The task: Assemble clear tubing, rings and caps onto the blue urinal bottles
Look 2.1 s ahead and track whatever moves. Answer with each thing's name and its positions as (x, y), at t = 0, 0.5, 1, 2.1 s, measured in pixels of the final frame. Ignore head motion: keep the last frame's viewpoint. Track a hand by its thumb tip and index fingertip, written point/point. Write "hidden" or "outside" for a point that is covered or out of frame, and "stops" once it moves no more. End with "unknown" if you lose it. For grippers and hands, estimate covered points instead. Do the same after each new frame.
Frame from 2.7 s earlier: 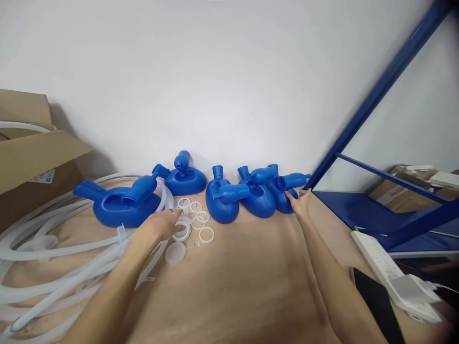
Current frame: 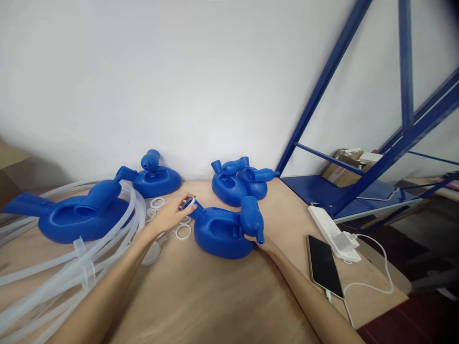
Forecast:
white plastic ring: (189, 204) (191, 218) (194, 228) (190, 224)
left hand: (197, 204)/(197, 200) (199, 223)/(205, 204) (205, 230)/(205, 220) (181, 238)/(184, 236)

